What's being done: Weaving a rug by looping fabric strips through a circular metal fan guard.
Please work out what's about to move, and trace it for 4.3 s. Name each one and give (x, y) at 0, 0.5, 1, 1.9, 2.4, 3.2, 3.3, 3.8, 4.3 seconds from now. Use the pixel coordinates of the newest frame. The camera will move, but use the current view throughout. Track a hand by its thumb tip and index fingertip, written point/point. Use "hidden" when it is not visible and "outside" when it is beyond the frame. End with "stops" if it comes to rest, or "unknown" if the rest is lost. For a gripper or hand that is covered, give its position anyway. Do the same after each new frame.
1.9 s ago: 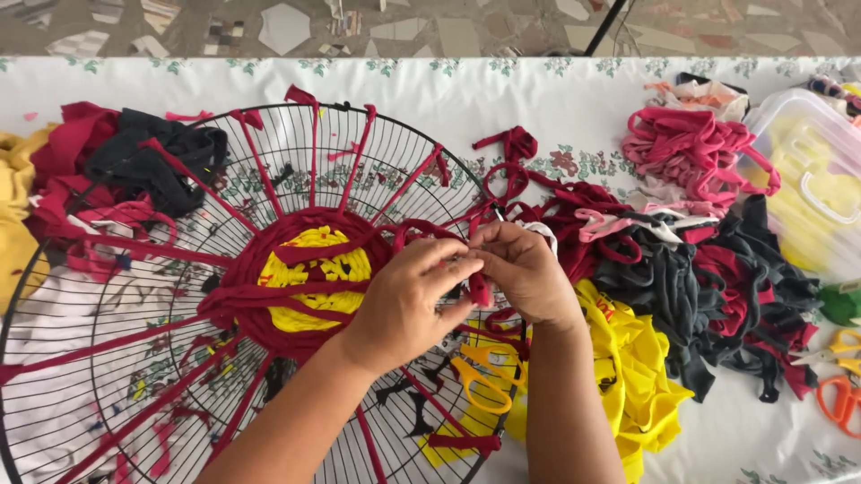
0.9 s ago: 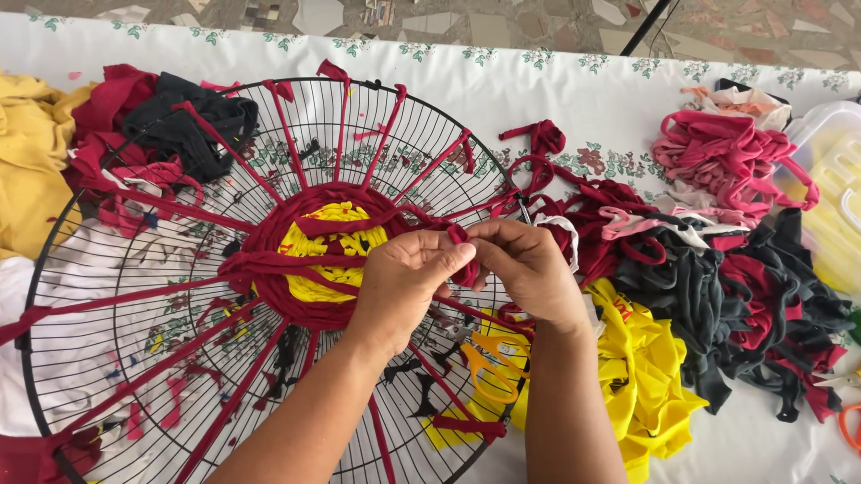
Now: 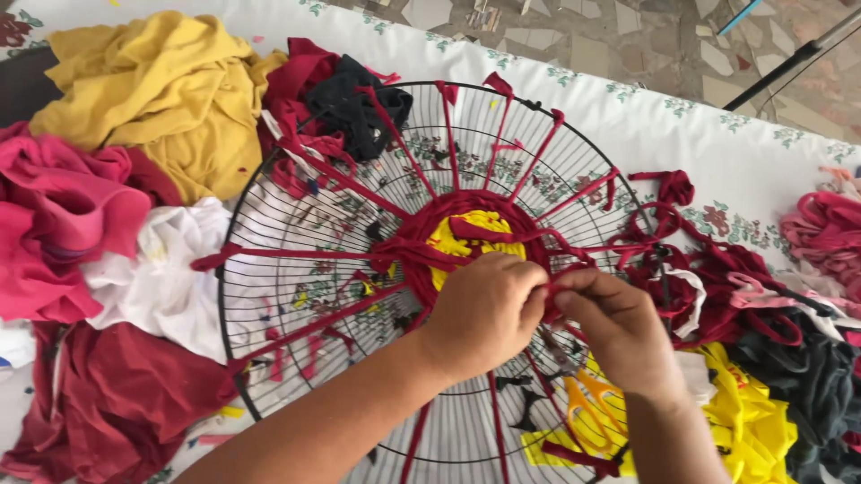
long dark red fabric strip: (552, 285) (517, 274) (518, 261) (573, 276) (533, 257) (527, 254) (527, 249) (523, 249) (518, 244)
left hand: (538, 294)/(537, 291) (506, 265)/(514, 259) (511, 249)/(517, 246) (404, 223)/(409, 222) (377, 215)/(384, 192) (374, 224)/(369, 190) (375, 222)/(372, 190) (374, 220)/(369, 187) (379, 233)/(375, 166)
right hand: (566, 300)/(553, 287) (530, 283)/(516, 273) (522, 271)/(512, 269) (671, 170)/(668, 173) (410, 214)/(405, 205) (420, 240)/(417, 225) (421, 231)/(423, 220) (390, 237)/(394, 227) (392, 228)/(395, 222)

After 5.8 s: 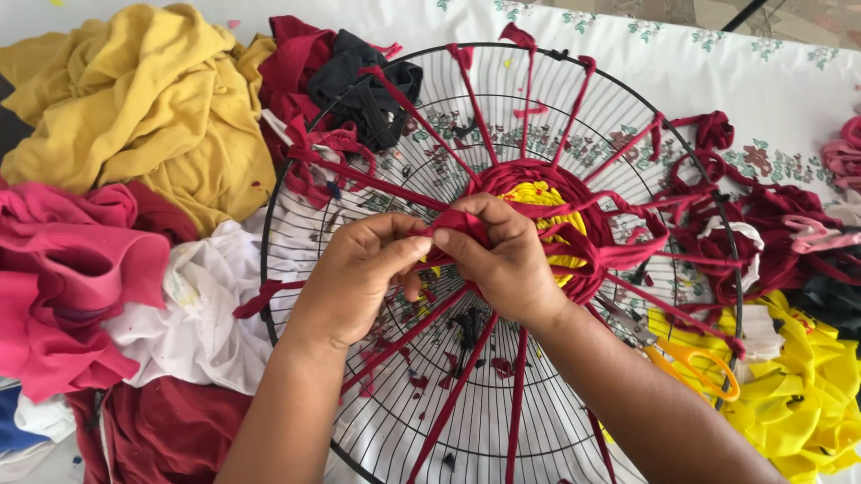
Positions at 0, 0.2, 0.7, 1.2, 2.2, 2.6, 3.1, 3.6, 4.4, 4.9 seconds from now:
long dark red fabric strip: (572, 235) (572, 239) (574, 241) (572, 240) (574, 242) (569, 245) (568, 243) (574, 244) (575, 245) (589, 255)
left hand: (429, 244)/(438, 237) (424, 238)/(430, 236) (421, 230)/(427, 229) (416, 233)/(420, 231) (431, 253)/(436, 241) (436, 247)/(437, 236) (426, 238)/(427, 243) (432, 249)/(440, 238) (431, 246)/(431, 247) (417, 260)/(411, 190)
right hand: (436, 234)/(445, 217) (435, 234)/(444, 218) (444, 231)/(446, 221) (433, 246)/(435, 234) (437, 247)/(449, 243) (450, 238)/(451, 236) (441, 245)/(438, 236) (458, 227)/(456, 222) (455, 228)/(455, 238) (476, 236)/(475, 232)

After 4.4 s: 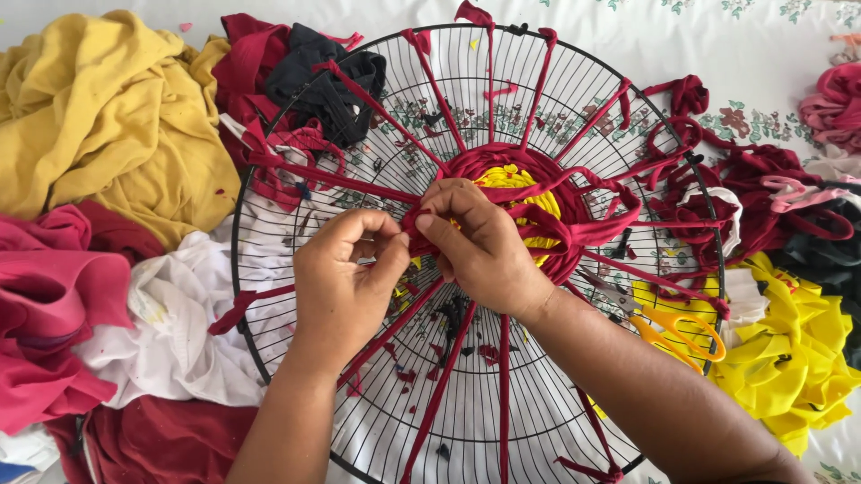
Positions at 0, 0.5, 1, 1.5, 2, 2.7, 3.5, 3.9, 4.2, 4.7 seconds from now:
long dark red fabric strip: (548, 225) (564, 233) (568, 237) (560, 235) (553, 231) (554, 209) (518, 226) (513, 236) (487, 257) (528, 181)
left hand: (402, 240)/(402, 240) (389, 255)/(377, 184) (400, 244)/(383, 175) (408, 271)/(409, 204) (405, 253)/(422, 270) (451, 199)/(458, 205) (336, 160)/(347, 173) (397, 185)/(381, 188) (445, 128)/(442, 137) (375, 167)/(358, 155)
right hand: (425, 219)/(426, 229) (449, 225)/(448, 221) (439, 238)/(424, 204) (439, 242)/(434, 249) (425, 246)/(428, 253) (477, 254)/(486, 263) (627, 207)/(641, 235) (571, 181)/(582, 223) (452, 176)/(456, 212) (638, 145)/(653, 184)

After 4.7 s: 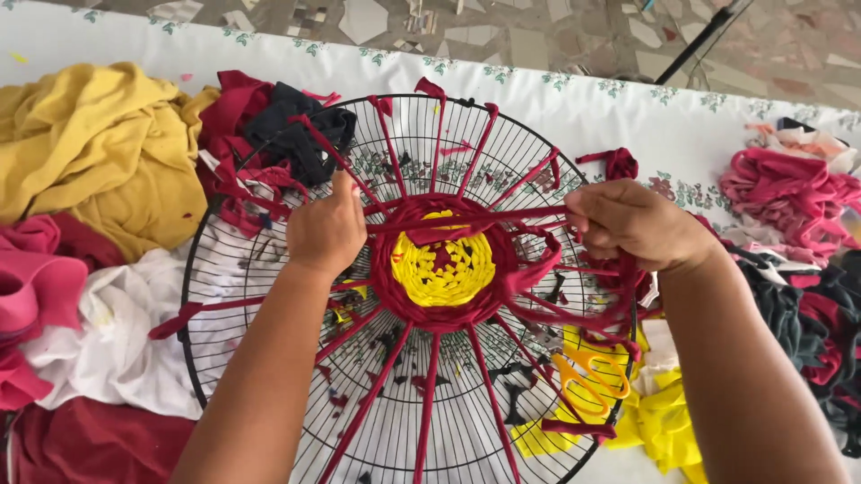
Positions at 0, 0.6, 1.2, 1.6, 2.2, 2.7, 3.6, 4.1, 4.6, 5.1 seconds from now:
long dark red fabric strip: (484, 219) (451, 223) (453, 236) (461, 224) (379, 242) (427, 248) (450, 249) (463, 239) (431, 277) (386, 241)
left hand: (353, 196)/(341, 184) (419, 177)/(409, 164) (375, 188)/(368, 174) (435, 186)/(424, 171) (466, 185)/(463, 178) (333, 196)/(318, 182) (409, 186)/(403, 173) (421, 212)/(414, 215) (423, 232)/(425, 229) (374, 225)/(392, 227)
right hand: (575, 195)/(586, 230) (479, 216)/(489, 256) (509, 233)/(523, 262) (485, 223)/(504, 258) (468, 228)/(474, 252) (527, 251)/(527, 282) (500, 264)/(512, 298) (549, 204)/(550, 251) (452, 239)/(463, 210) (406, 249)/(389, 228)

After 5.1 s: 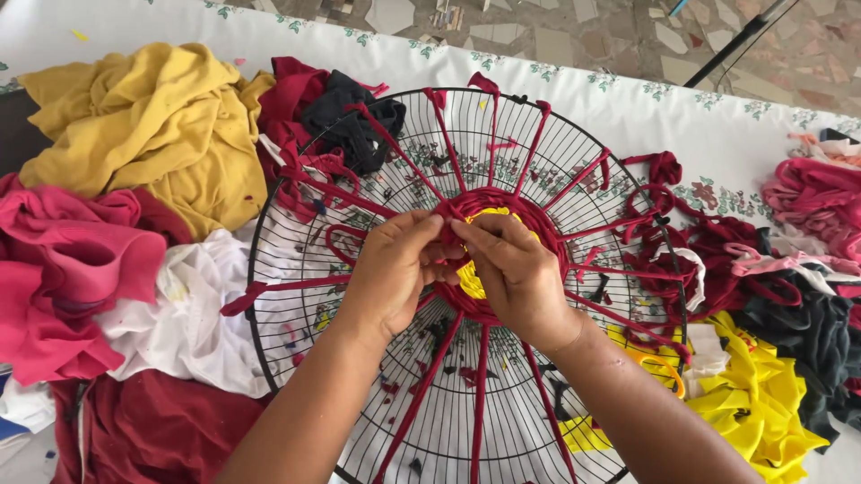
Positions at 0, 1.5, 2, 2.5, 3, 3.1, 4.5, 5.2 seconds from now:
long dark red fabric strip: (448, 235) (447, 257) (442, 244) (444, 239) (447, 243) (452, 244) (439, 268) (433, 238)
left hand: (434, 219)/(450, 222) (447, 198)/(446, 216) (440, 196)/(440, 215) (438, 229)/(446, 217) (428, 241)/(451, 183) (426, 250)/(445, 181) (431, 263)/(437, 260) (382, 217)/(388, 220)
right hand: (470, 244)/(455, 222) (482, 232)/(481, 229) (462, 234)/(462, 224) (453, 234)/(455, 225) (452, 246)/(452, 227) (454, 252)/(453, 233) (448, 266)/(446, 259) (473, 252)/(475, 247)

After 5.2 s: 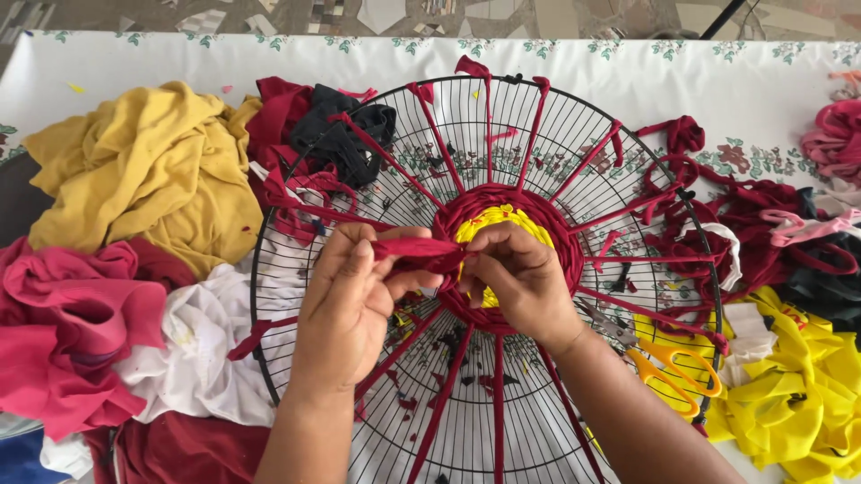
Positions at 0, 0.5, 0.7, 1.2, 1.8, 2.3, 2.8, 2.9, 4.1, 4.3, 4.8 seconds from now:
long dark red fabric strip: (424, 251) (422, 264) (443, 249) (444, 242) (442, 233) (434, 248) (431, 243) (433, 236) (384, 248) (424, 258) (416, 230)
left hand: (363, 240)/(372, 241) (286, 259)/(289, 250) (440, 277)/(414, 225) (422, 249)/(441, 257) (435, 254)/(440, 246) (411, 248)/(428, 248) (443, 263)/(433, 261) (432, 252)/(436, 264) (268, 255)/(282, 302) (441, 262)/(403, 219) (379, 244)/(395, 239)
right hand: (471, 257)/(472, 253) (503, 223)/(493, 215) (486, 241)/(477, 230) (465, 236)/(460, 200) (442, 248)/(450, 198) (471, 230)/(472, 211) (450, 241)/(454, 235) (455, 230)/(454, 230) (492, 212)/(481, 220) (479, 207)/(476, 206) (477, 218)/(482, 218)

